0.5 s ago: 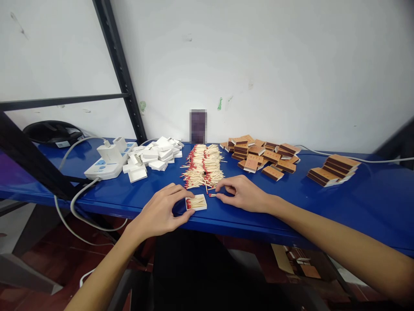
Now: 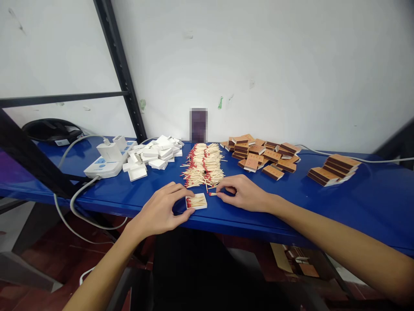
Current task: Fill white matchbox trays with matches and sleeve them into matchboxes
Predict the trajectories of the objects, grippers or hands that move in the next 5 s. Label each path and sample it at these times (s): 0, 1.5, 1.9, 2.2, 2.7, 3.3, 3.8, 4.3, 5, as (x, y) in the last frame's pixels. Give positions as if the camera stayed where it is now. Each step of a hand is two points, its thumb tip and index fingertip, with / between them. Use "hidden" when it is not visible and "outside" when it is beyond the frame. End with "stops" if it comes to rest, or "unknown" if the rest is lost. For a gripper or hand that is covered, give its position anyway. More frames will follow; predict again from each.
left hand: (193, 208)/(195, 200) (193, 210)/(195, 200) (194, 210)/(195, 198) (193, 211)/(195, 198) (193, 210)/(195, 196) (194, 211)/(195, 200) (193, 207)/(205, 199) (194, 208)/(201, 197) (194, 208)/(200, 198)
right hand: (219, 194)/(218, 197) (219, 189)/(220, 193) (216, 196)/(220, 198) (220, 200)/(223, 200) (220, 197)/(223, 197) (204, 189)/(206, 191) (222, 196)/(226, 196) (221, 190)/(220, 189) (217, 190)/(217, 192)

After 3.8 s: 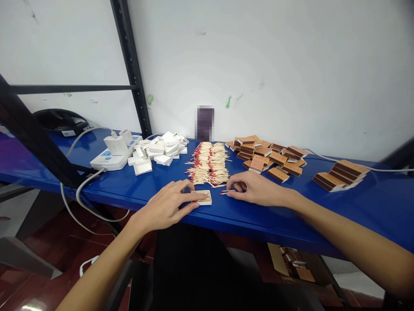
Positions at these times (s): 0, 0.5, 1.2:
right hand: (227, 194)/(230, 195) (225, 189)/(224, 188) (221, 188)/(222, 190)

